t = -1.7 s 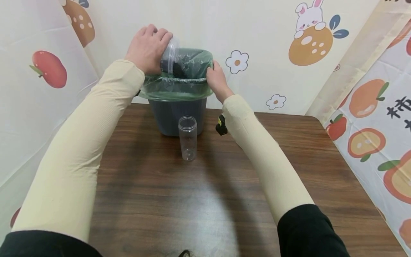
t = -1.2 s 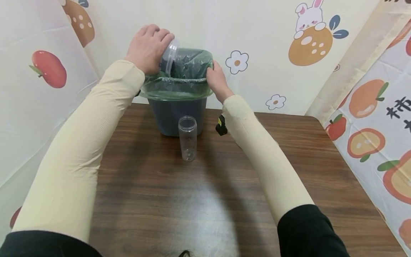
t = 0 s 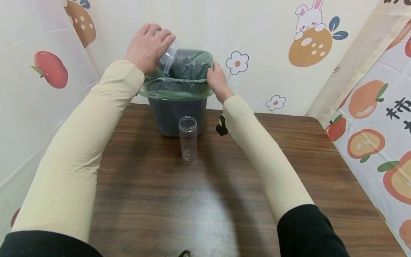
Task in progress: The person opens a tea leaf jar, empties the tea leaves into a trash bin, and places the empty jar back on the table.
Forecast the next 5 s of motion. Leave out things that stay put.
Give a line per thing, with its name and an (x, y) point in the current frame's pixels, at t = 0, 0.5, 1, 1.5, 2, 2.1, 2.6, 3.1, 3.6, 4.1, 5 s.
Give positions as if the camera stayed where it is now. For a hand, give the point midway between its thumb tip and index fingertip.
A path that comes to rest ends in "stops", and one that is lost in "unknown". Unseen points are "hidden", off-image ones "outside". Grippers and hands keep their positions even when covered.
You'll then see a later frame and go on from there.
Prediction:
wide clear plastic tea jar: (163, 53) (164, 55) (168, 62) (169, 54) (169, 47) (167, 46) (167, 52) (184, 58) (208, 75) (229, 100) (232, 134)
left hand: (162, 50) (165, 46) (166, 61) (168, 49) (167, 46) (167, 46) (166, 45) (182, 51) (206, 72) (227, 96) (232, 133)
right hand: (210, 62) (209, 62) (209, 62) (209, 62) (209, 60) (208, 59) (195, 50) (195, 55) (218, 75) (239, 101) (241, 136)

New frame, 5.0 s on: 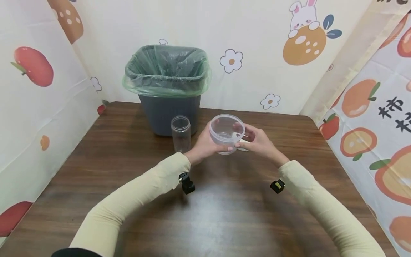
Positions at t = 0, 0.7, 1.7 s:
wide clear plastic tea jar: (227, 133) (220, 147) (219, 149)
left hand: (226, 133) (218, 149) (218, 149)
right hand: (236, 135) (227, 149) (227, 151)

